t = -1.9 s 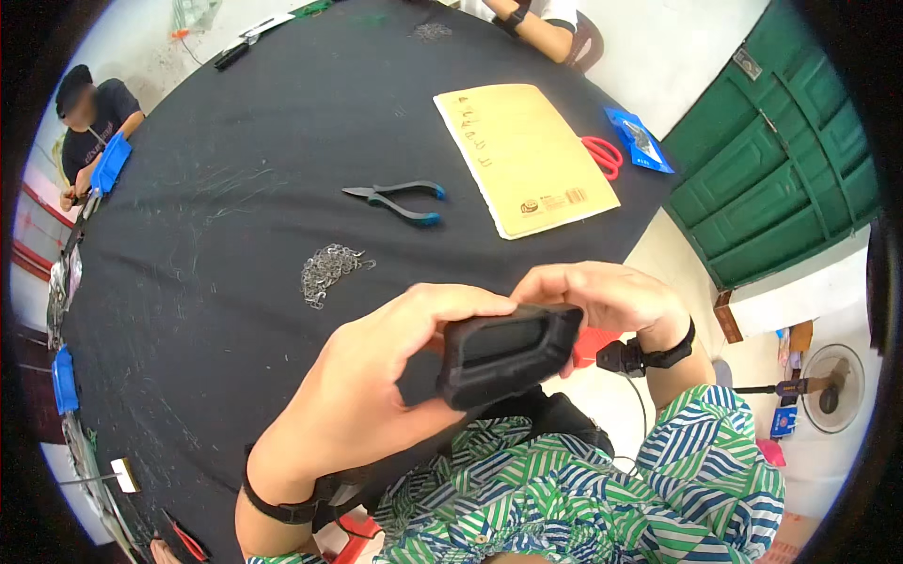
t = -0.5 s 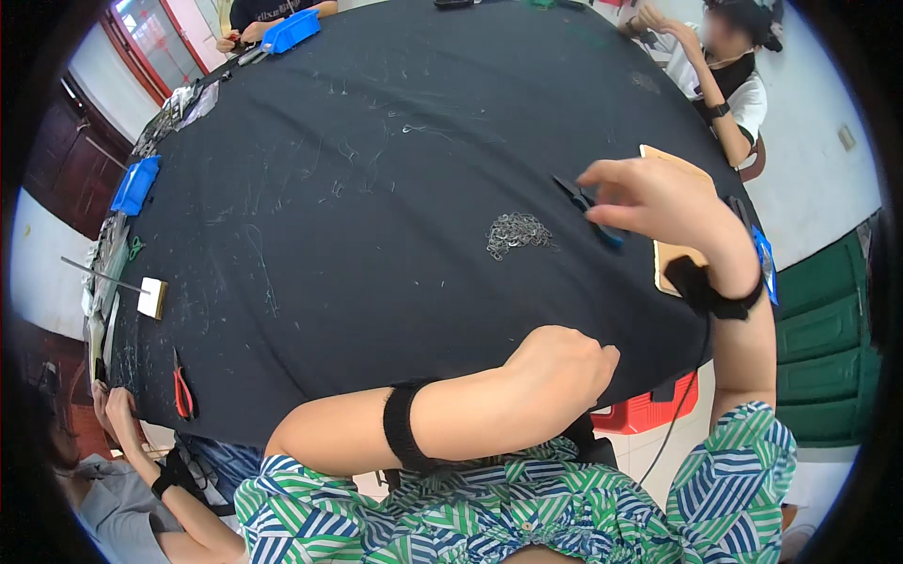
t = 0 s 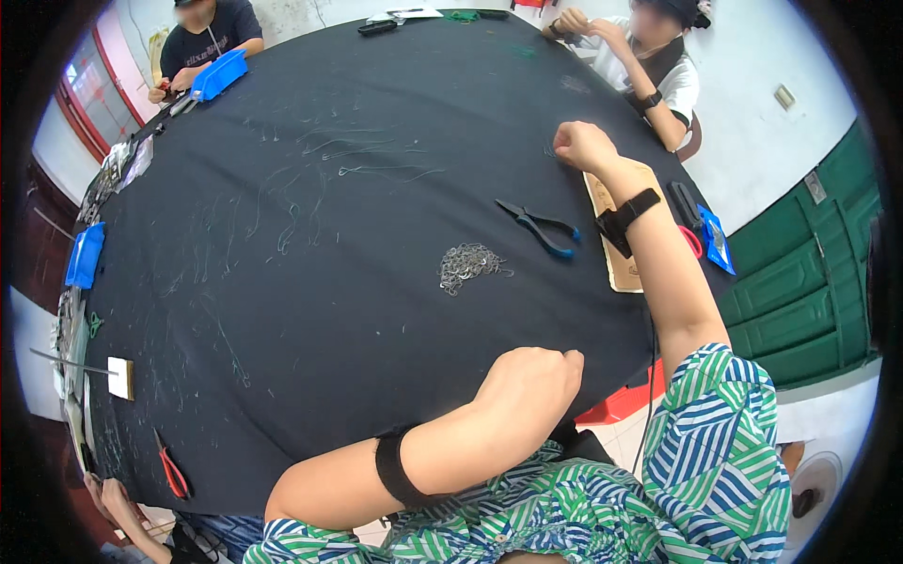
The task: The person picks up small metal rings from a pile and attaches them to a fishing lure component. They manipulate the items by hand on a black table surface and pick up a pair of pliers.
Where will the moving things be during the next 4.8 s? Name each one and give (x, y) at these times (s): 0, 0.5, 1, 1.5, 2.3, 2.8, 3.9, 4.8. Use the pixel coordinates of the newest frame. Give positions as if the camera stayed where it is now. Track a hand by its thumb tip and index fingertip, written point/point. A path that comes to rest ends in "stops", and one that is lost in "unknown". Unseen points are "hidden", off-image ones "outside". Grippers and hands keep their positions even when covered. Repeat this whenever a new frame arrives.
short green fishing line: hidden (550, 149) (550, 149) (549, 150) (560, 193) (575, 280) (472, 298) (469, 289)
left hand: (560, 401)/(554, 377) (558, 408)/(554, 384) (559, 406)/(555, 383) (558, 405)/(553, 384) (562, 401)/(556, 381) (447, 231)/(439, 190) (465, 304)/(461, 286) (458, 290)/(457, 297)
right hand: (563, 151)/(560, 146) (562, 154)/(562, 148) (564, 153)/(566, 151) (558, 156)/(559, 152) (587, 140)/(591, 140) (605, 283)/(617, 285) (494, 301)/(497, 297) (484, 288)/(490, 279)

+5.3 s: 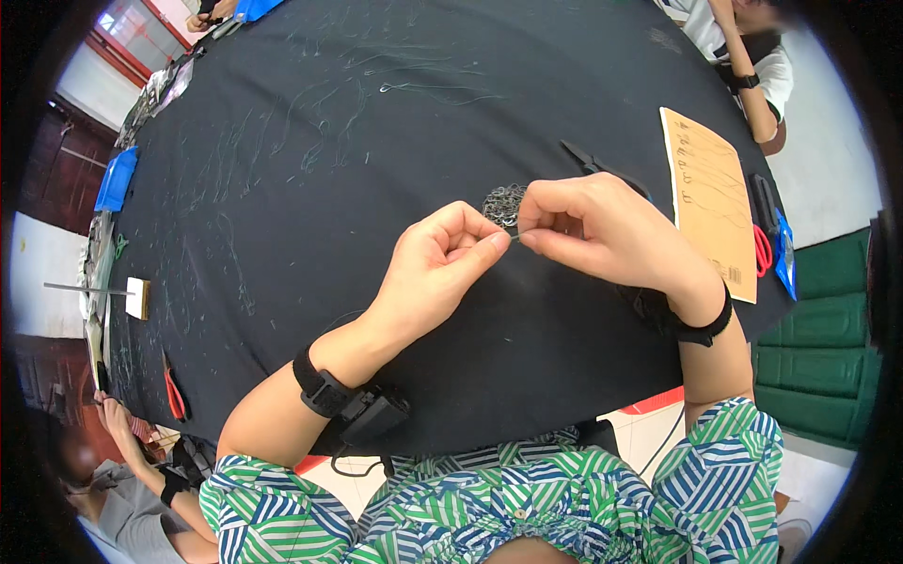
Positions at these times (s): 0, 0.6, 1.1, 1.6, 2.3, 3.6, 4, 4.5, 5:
small metal hook: hidden hidden (549, 220) (526, 237) (523, 235) (515, 229) stops
right hand: (538, 241)/(544, 230) (576, 206)/(576, 202) (563, 223)/(569, 216) (541, 250)/(548, 238) (535, 244)/(542, 237) (536, 238)/(545, 228) (540, 235)/(549, 225) (531, 241)/(541, 228) (531, 248)/(541, 226)

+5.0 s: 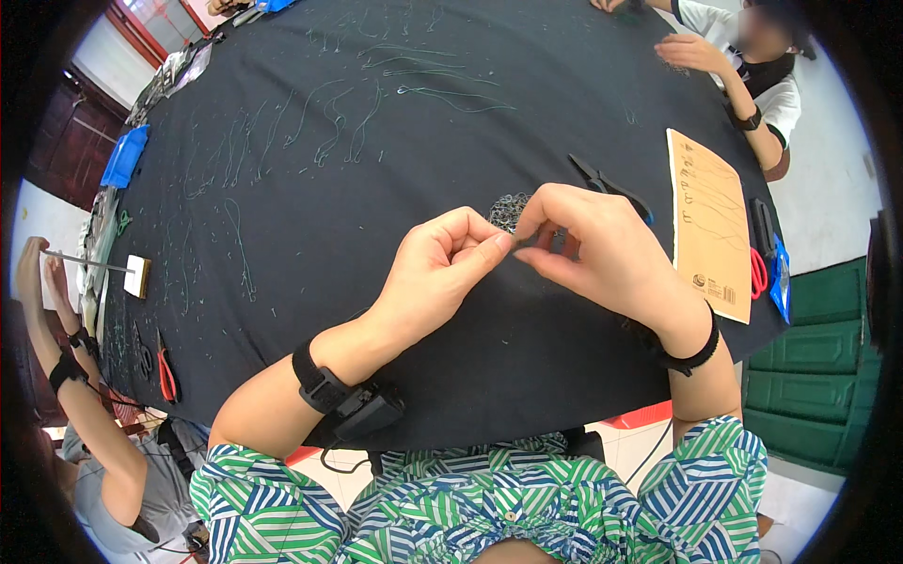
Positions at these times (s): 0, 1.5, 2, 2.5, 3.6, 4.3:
short green fishing line: (515, 241) (513, 231) (514, 197) (527, 178) (537, 203) (523, 229)
small metal hook: (514, 238) (512, 231) (513, 194) (488, 175) (517, 238) (521, 236)
left hand: (507, 239)/(504, 252) (504, 235)/(501, 247) (498, 196)/(511, 203) (476, 175)/(476, 186) (504, 243)/(499, 247) (502, 241)/(511, 240)
right hand: (532, 256)/(543, 235) (535, 236)/(535, 219) (504, 308)/(474, 228) (587, 201)/(583, 219) (572, 172)/(559, 159) (536, 222)/(536, 223)

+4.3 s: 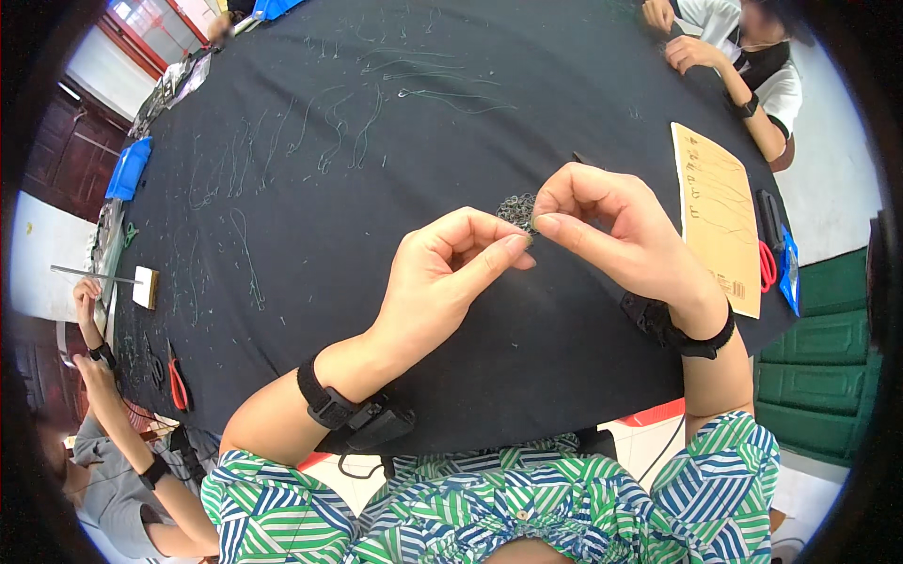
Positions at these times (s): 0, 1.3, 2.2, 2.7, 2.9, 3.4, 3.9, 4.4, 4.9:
short green fishing line: (532, 230) (530, 231) (528, 237) (515, 240) stops
left hand: (511, 243)/(520, 241) (508, 242)/(513, 243) (511, 244)/(520, 242) (504, 237)/(504, 241) (508, 235)/(508, 242) (507, 238)/(505, 245) (508, 242)/(506, 246) stops
right hand: (545, 223)/(545, 223) (550, 228)/(558, 225) (546, 241)/(551, 236) (538, 259)/(541, 247) (532, 267)/(533, 255) (544, 246)/(547, 240) (531, 255)/(530, 223) (536, 249)/(539, 231) (543, 252)/(549, 241)

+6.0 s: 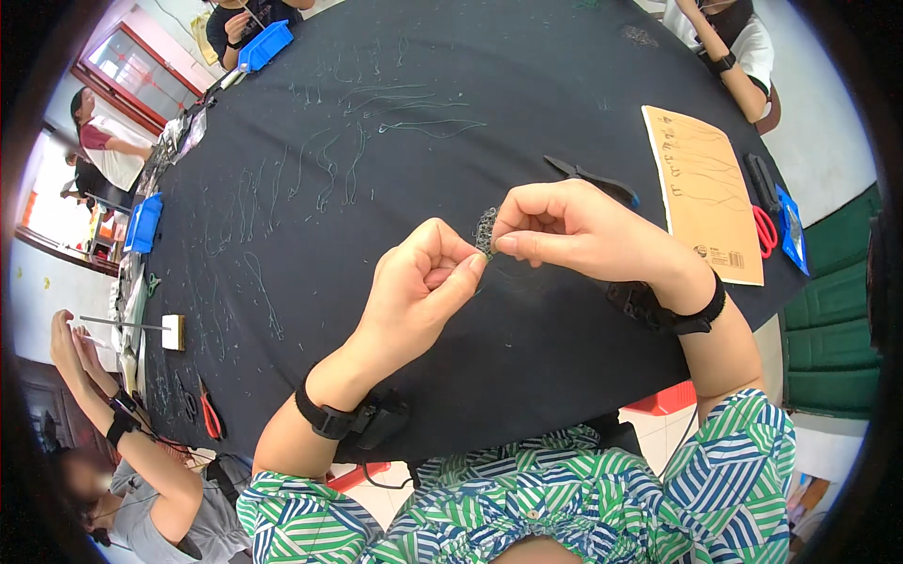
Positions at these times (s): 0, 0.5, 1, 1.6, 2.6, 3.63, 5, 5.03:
short green fishing line: (490, 254) (488, 254) (486, 250) (485, 254) (466, 248) (468, 241) stops
small metal hook: (488, 255) (487, 252) (486, 250) (483, 254) (460, 230) (467, 234) (461, 223) (463, 222)
left hand: (478, 261)/(468, 267) (479, 258)/(470, 265) (478, 258)/(471, 263) (475, 257)/(466, 265) (454, 236)/(443, 247) (460, 242)/(444, 248) (450, 236)/(441, 238) (450, 236)/(441, 238)
right hand: (505, 249)/(507, 248) (504, 267)/(492, 243) (506, 252)/(494, 226) (504, 256)/(496, 247) (478, 266)/(493, 270) (473, 249)/(486, 256) (487, 259)/(495, 261) (488, 259)/(495, 260)

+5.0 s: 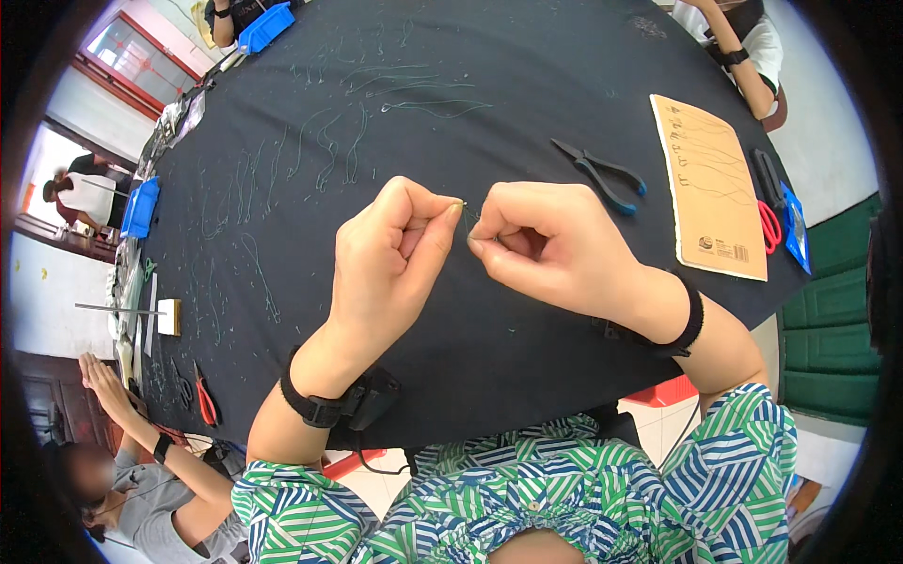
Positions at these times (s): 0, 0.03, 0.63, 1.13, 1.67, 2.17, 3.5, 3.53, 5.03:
short green fishing line: (467, 220) (468, 220) (474, 209) (474, 210) (472, 209) (481, 210) (472, 213) (473, 213) (433, 184)
small metal hook: (463, 203) (464, 203) (472, 208) (474, 209) (469, 204) (479, 212) (467, 203) (468, 203) (431, 178)
left hand: (450, 216)/(442, 219) (450, 217)/(442, 218) (458, 222)/(448, 219) (460, 224)/(453, 220) (455, 219)/(448, 218) (465, 224)/(455, 222) (457, 217)/(449, 218) (456, 215)/(448, 217) (412, 176)/(427, 185)
right hand: (488, 241)/(497, 243) (490, 241)/(497, 242) (480, 217)/(488, 221) (497, 217)/(497, 212) (480, 227)/(489, 228) (493, 206)/(496, 197) (488, 238)/(499, 233) (488, 243)/(500, 236) (495, 331)/(495, 323)

